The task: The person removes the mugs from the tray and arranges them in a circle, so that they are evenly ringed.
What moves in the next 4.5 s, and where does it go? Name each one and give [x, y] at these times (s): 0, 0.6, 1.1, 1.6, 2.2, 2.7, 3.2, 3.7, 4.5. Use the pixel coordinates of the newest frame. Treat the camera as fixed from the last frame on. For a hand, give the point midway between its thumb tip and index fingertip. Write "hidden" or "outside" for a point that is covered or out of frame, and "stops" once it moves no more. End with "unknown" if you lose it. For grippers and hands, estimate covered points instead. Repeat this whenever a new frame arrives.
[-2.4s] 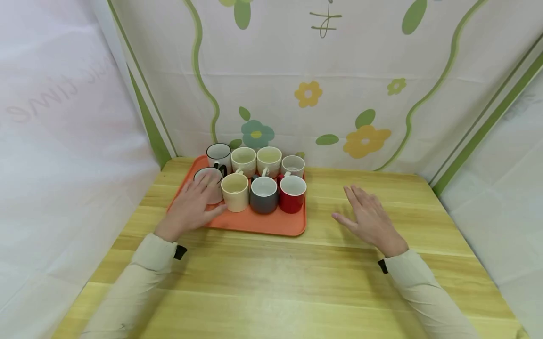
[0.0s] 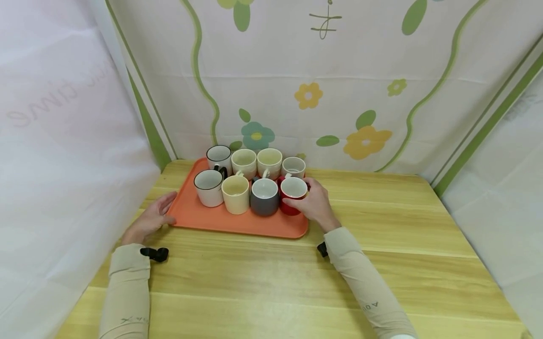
red mug with white interior: [293, 196] [295, 195] [325, 182] [348, 176] [347, 182] stops
right hand: [292, 191] [295, 189] [327, 176] [352, 170] [351, 177] [354, 169] [316, 172] [274, 187] [262, 195]

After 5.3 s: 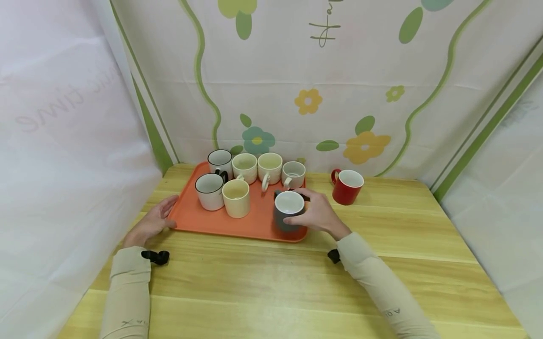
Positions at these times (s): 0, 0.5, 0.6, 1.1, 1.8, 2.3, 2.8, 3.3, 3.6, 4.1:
dark gray mug with white interior: [289, 211] [357, 223] [371, 224] [391, 200] [376, 187] stops
right hand: [287, 208] [357, 218] [371, 219] [395, 197] [379, 185] [376, 185] [373, 171] [313, 177] [274, 189] [245, 194]

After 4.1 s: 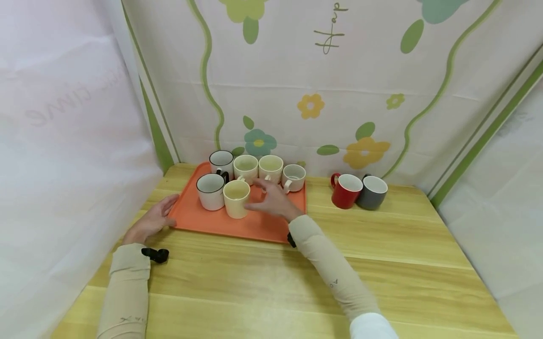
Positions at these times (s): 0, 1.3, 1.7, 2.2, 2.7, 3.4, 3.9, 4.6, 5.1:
pale yellow mug: [237, 199] [247, 210] [283, 213] [358, 223] [400, 215] [402, 203] stops
right hand: [246, 195] [245, 204] [283, 207] [361, 218] [406, 210] [408, 200] [411, 195] [329, 175] [253, 178]

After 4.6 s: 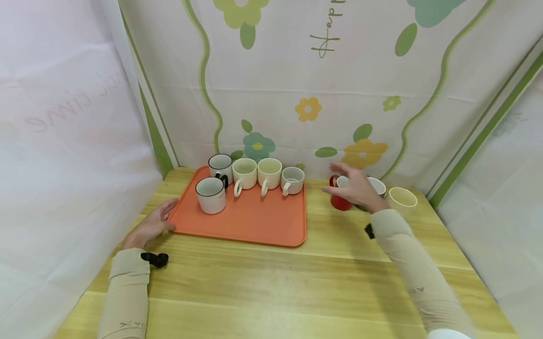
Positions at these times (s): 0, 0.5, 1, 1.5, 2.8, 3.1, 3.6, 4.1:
white mug with black rim and handle: [210, 195] [210, 195] [210, 195] [210, 195] [217, 203] [228, 205] [278, 217] [376, 232]
right hand: [327, 177] [252, 181] [222, 185] [207, 193] [212, 201] [224, 203] [279, 212] [379, 228]

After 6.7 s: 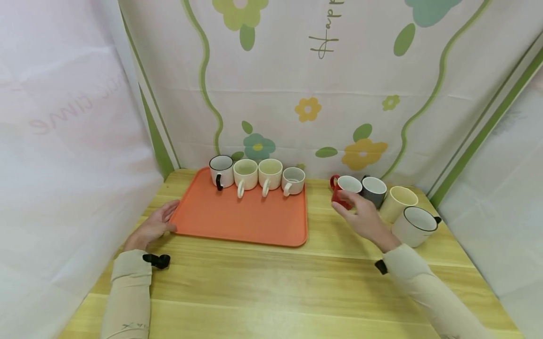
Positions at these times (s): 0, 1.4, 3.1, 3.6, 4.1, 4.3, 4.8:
short off-white cup: [293, 180] [293, 179] hidden hidden [404, 247] stops
right hand: [336, 199] [288, 185] unknown

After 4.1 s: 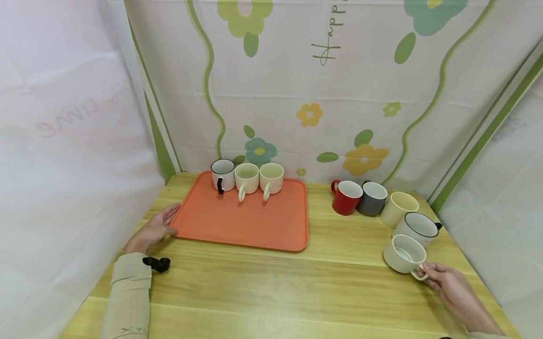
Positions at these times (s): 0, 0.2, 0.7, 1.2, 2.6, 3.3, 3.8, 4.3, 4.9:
cream mug with ring handle: [271, 178] [271, 178] [271, 178] [271, 178] [271, 182] [294, 205] [345, 228] [372, 240] [372, 244]
right hand: [423, 269] [419, 266] [430, 244] [341, 210] [269, 196] [302, 211] [352, 246] [372, 260] [372, 262]

